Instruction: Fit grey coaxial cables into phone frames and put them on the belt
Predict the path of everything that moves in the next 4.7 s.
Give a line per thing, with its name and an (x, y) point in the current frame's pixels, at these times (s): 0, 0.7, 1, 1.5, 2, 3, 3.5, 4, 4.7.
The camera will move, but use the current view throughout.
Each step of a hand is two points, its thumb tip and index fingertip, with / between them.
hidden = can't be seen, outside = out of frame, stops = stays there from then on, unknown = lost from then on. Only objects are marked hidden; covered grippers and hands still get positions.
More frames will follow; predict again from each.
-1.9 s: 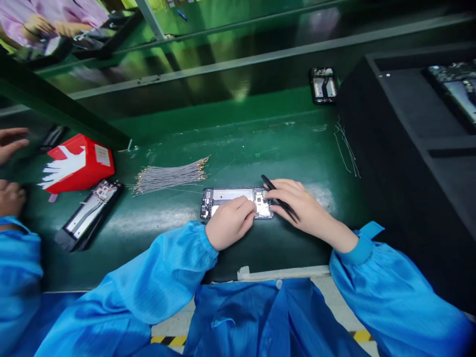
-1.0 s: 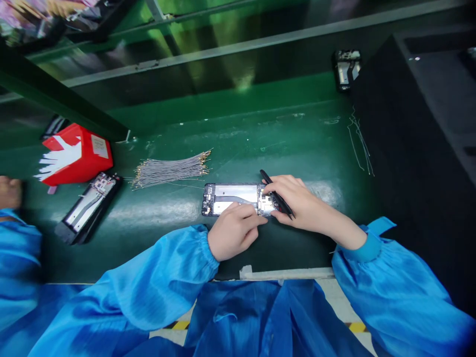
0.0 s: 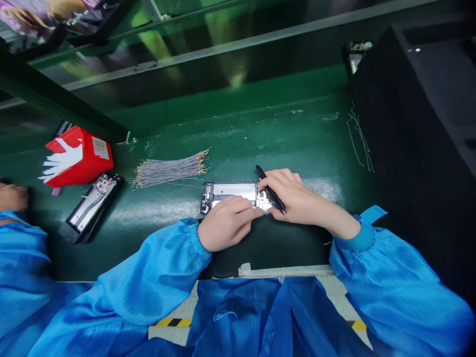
black tweezers: (271, 190) (273, 192) (271, 192) (267, 191) (261, 195) (264, 198) (264, 199) (260, 200) (268, 175)
open black phone frame: (238, 198) (237, 201) (235, 202) (234, 205) (232, 206) (233, 209) (233, 208) (232, 208) (237, 206)
left hand: (306, 216)/(319, 213) (300, 213)/(314, 213) (299, 214)/(314, 214) (296, 214)/(307, 219) (295, 210)/(306, 216) (293, 217)/(306, 224) (295, 210)/(304, 216) (296, 209)/(304, 215) (302, 219)/(312, 193)
right hand: (331, 204)/(319, 192) (328, 205)/(317, 191) (328, 205)/(317, 190) (318, 207)/(315, 187) (313, 206)/(308, 193) (318, 208)/(309, 194) (314, 211)/(310, 195) (318, 207)/(308, 197) (317, 184)/(316, 174)

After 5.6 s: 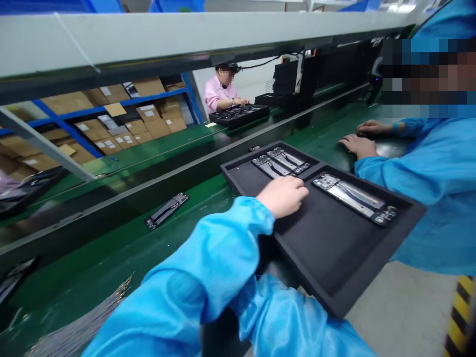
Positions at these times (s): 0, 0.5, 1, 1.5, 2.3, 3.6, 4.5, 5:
black tweezers: (179, 266) (177, 251) hidden hidden (174, 330) (167, 338) (168, 339) outside
open black phone frame: (353, 197) (346, 197) (125, 275) outside (178, 342) (191, 336) stops
left hand: (357, 199)/(360, 194) (411, 201)/(415, 203) (219, 239)/(209, 254) (221, 292)/(215, 293) (182, 327)/(183, 331) (206, 319)/(210, 324) stops

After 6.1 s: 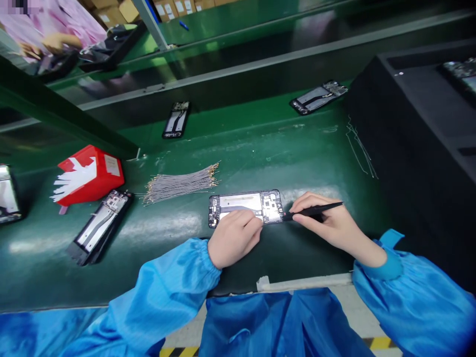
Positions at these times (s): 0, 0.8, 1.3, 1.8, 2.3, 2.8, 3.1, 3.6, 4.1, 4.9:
black tweezers: (314, 210) (312, 209) (313, 212) (315, 215) (310, 217) (282, 204) (283, 204) (275, 201) stops
left hand: (317, 225)/(313, 229) (317, 226)/(312, 231) (316, 226)/(312, 231) (317, 226)/(312, 230) (314, 221)/(313, 225) (311, 216)/(321, 209) (312, 229)/(329, 223) (312, 230)/(330, 223) (309, 221)/(323, 221) (309, 222)/(321, 223)
right hand: (352, 215)/(350, 214) (349, 216)/(347, 214) (349, 218)/(346, 215) (349, 220)/(346, 219) (349, 219)/(343, 217) (336, 214)/(323, 201) (337, 215)/(324, 200) (336, 213)/(320, 198) stops

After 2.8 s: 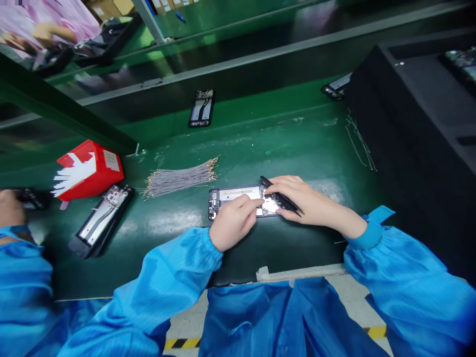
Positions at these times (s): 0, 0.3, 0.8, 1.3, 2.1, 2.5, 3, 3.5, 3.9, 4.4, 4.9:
black tweezers: (282, 197) (282, 198) (274, 195) (276, 194) (274, 194) (272, 194) (266, 194) (266, 199) (269, 202) (263, 203) (263, 204)
open black phone frame: (245, 203) (247, 201) (246, 202) (247, 202) (247, 202) (245, 204) (238, 210) (237, 210) (233, 212) stops
left hand: (310, 209)/(320, 202) (311, 222)/(328, 216) (311, 223)/(329, 216) (308, 214)/(322, 213) (309, 214)/(320, 215) (306, 213)/(318, 214) (306, 216)/(316, 221) (304, 215)/(314, 220) (305, 215)/(313, 219) (306, 211)/(311, 214) (304, 216)/(311, 221)
right hand: (335, 207)/(322, 194) (336, 207)/(323, 193) (335, 206)/(319, 191) (336, 205)/(321, 191) (334, 206)/(319, 193) (329, 206)/(318, 191) (322, 210)/(315, 189) (319, 210)/(313, 194) (318, 210)/(314, 195) (323, 208)/(311, 197) (322, 208)/(311, 197)

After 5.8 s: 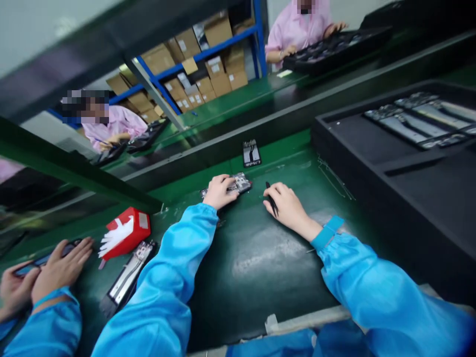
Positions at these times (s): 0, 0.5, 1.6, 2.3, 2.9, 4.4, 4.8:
black tweezers: (271, 199) (268, 201) (255, 251) (264, 245) (268, 244) (306, 217) (319, 224)
open black phone frame: (227, 188) (244, 180) stops
open black phone frame: (251, 153) (251, 150) (276, 248) (269, 253) (272, 250) (268, 253) (267, 253)
grey coaxial cable: hidden hidden hidden (211, 264) (248, 260) (242, 271) (256, 291)
left hand: (291, 194)/(290, 180) (329, 162)/(323, 159) (270, 231)/(274, 231) (295, 242)/(297, 244) (298, 245)/(298, 249) (295, 250)/(298, 250) (304, 260)/(303, 263)
right hand: (323, 200)/(321, 195) (323, 201)/(320, 196) (309, 262)/(303, 238) (302, 238)/(305, 237) (303, 238)/(303, 239) (332, 213)/(337, 220) (353, 218)/(364, 224)

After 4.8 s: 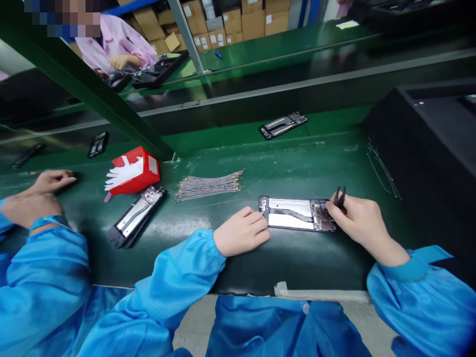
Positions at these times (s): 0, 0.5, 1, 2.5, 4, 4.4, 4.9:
black tweezers: (340, 199) (332, 197) (318, 215) (313, 217) (313, 210) (296, 209) (286, 205)
open black phone frame: (297, 214) (291, 209) (260, 211) stops
left hand: (322, 229)/(318, 231) (320, 223)/(317, 226) (328, 230)/(328, 234) (337, 229)/(331, 235) (335, 228)/(331, 231) (332, 222)/(332, 226) (331, 228)/(335, 227)
right hand: (386, 202)/(394, 210) (382, 201)/(387, 209) (360, 221)/(357, 220) (356, 226)/(351, 225) (355, 215)/(348, 214) (344, 222)/(337, 206) (345, 221)/(332, 206)

